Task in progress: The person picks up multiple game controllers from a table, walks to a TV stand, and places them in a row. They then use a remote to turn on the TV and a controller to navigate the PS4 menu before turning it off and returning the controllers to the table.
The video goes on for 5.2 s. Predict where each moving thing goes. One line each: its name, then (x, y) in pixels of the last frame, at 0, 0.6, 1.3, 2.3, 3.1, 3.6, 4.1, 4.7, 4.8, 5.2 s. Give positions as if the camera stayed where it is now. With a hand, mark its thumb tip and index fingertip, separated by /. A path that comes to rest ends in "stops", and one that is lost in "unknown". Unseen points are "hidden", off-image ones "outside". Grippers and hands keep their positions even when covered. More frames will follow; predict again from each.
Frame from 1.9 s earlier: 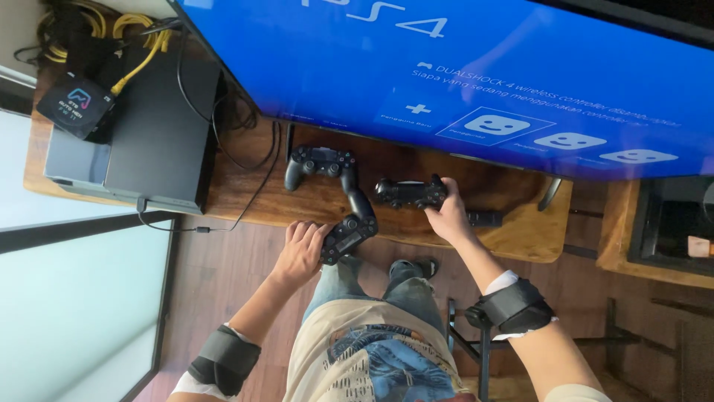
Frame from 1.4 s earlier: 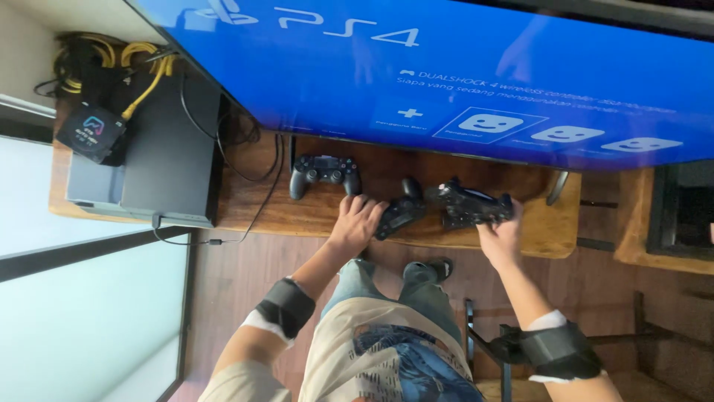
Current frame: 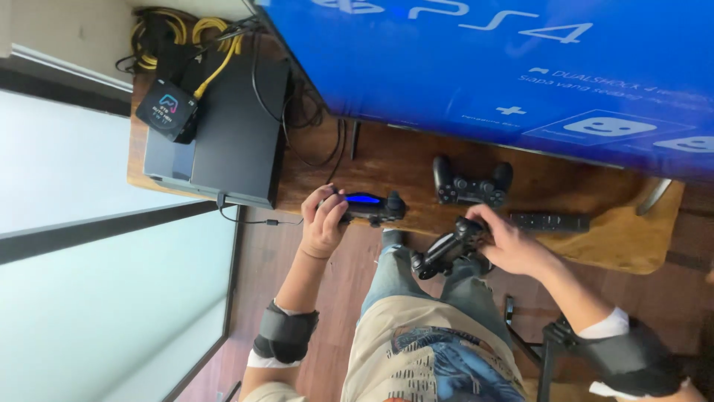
black game controller with blue light bar: (368, 207) (275, 297) (319, 276) (526, 311) outside outside outside outside outside (520, 400)
black game controller: (448, 248) (392, 193) (391, 180) stops
left hand: (346, 201)/(345, 201) (259, 297)/(244, 307) (297, 279)/(290, 277) (510, 305)/(517, 274) outside/(536, 384) outside/(546, 396) outside/(535, 390) outside/(516, 391) outside/(515, 392) (500, 400)/(512, 388)
right hand: (481, 246)/(469, 218) (371, 179)/(362, 183) (368, 161)/(364, 164) (571, 323)/(560, 287) outside/(565, 380) outside/(574, 391) outside/(566, 387) outside/(547, 386) outside/(546, 386) outside/(543, 380)

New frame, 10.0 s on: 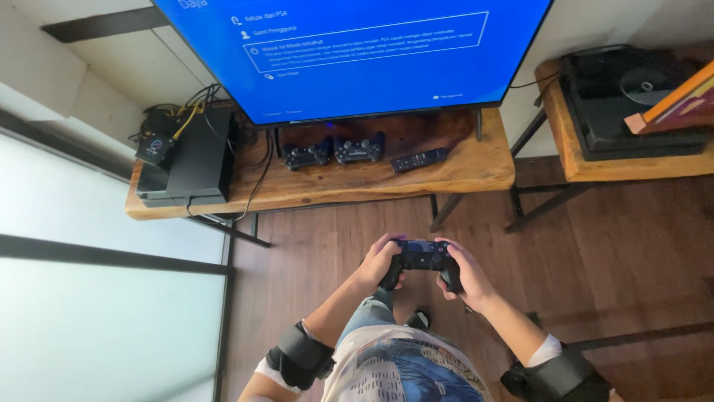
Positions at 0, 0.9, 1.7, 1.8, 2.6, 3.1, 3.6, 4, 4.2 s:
black game controller with blue light bar: (424, 257) (416, 258) (409, 248) (409, 246) (408, 240) (417, 240) (413, 233) (393, 197) (394, 184)
left hand: (397, 247)/(406, 237) (392, 249)/(402, 238) (385, 240)/(394, 230) (386, 238)/(395, 228) (387, 231)/(394, 226) (394, 231)/(402, 226) (393, 227)/(400, 218) (370, 190)/(381, 183) (371, 171)/(380, 169)
right hand: (451, 248)/(436, 242) (448, 246)/(432, 241) (439, 235)/(423, 232) (440, 233)/(424, 230) (436, 227)/(422, 226) (446, 229)/(431, 226) (444, 231)/(432, 223) (407, 217)/(409, 206) (411, 204)/(412, 201)

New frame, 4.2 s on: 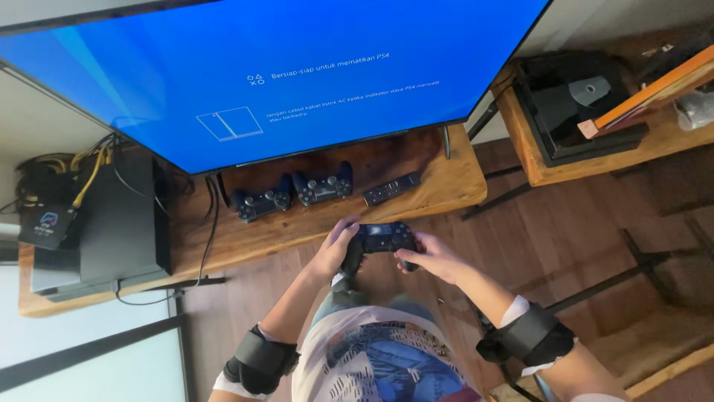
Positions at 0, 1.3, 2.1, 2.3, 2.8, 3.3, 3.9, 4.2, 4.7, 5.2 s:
black game controller with blue light bar: (383, 240) (437, 163) (417, 171) (423, 181) (416, 174) (394, 168) (389, 172) (380, 171) stops
black TV remote: (390, 189) (386, 203) (274, 283) (267, 288) (247, 299) (263, 273) (311, 241) (303, 244) (242, 239) (247, 240)
left hand: (354, 228)/(360, 219) (380, 222)/(374, 206) (278, 297)/(271, 281) (271, 302)/(264, 288) (253, 308)/(244, 299) (269, 286)/(260, 269) (314, 254)/(304, 235) (301, 258)/(293, 237) (236, 239)/(240, 233) (234, 243)/(240, 235)
right hand: (401, 254)/(399, 247) (452, 173)/(442, 151) (413, 199)/(423, 188) (415, 203)/(420, 202) (408, 185)/(403, 194) (372, 190)/(368, 200) (400, 183)/(384, 164) (385, 184)/(374, 161) (390, 189)/(387, 154) (421, 198)/(426, 171)

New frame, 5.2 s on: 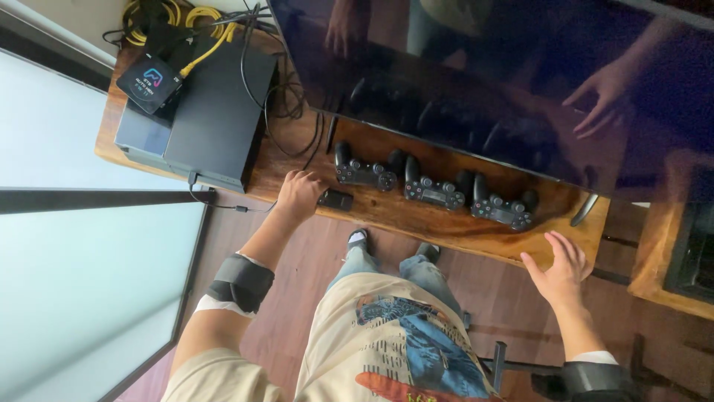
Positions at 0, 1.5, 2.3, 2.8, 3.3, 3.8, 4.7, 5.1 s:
left hand: (317, 195)/(325, 189) (519, 315)/(521, 299) (636, 299)/(637, 294) (634, 287)/(624, 280) unknown
right hand: (523, 256)/(547, 234) outside outside outside outside outside outside outside

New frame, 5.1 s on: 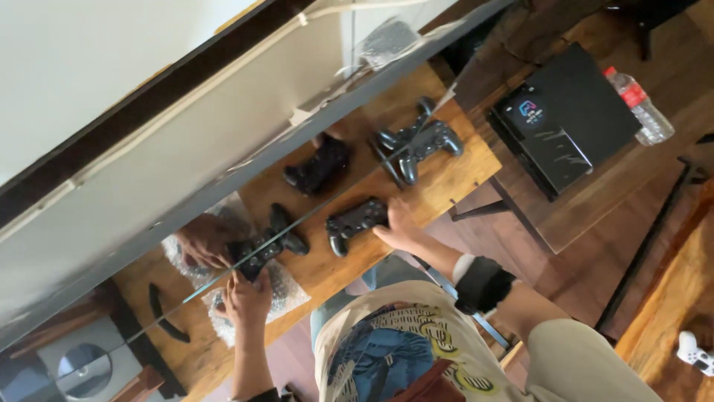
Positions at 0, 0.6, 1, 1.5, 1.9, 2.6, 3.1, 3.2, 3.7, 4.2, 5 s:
glossy black game controller: (357, 223) (346, 219) (348, 217) (349, 216) (346, 213) hidden hidden hidden hidden hidden hidden
white game controller: (697, 354) (697, 354) (697, 354) (697, 354) (697, 354) (697, 354) (697, 354) (697, 354) (697, 354) (695, 359) outside
left hand: (267, 272)/(237, 264) (321, 284)/(303, 266) (344, 284)/(330, 274) (379, 248)/(357, 221) (388, 233)/(365, 217) (488, 201)/(483, 181) (633, 233)/(619, 207) (630, 222)/(616, 197) outside outside outside
right hand: (376, 225)/(389, 201) (375, 229)/(383, 196) (450, 241)/(451, 222) (531, 200)/(530, 193) (573, 181)/(570, 175) (618, 236)/(612, 230) (676, 315)/(668, 311) (671, 332)/(661, 331) (709, 385)/(694, 382) (679, 349)/(662, 360) (707, 330)/(707, 331)

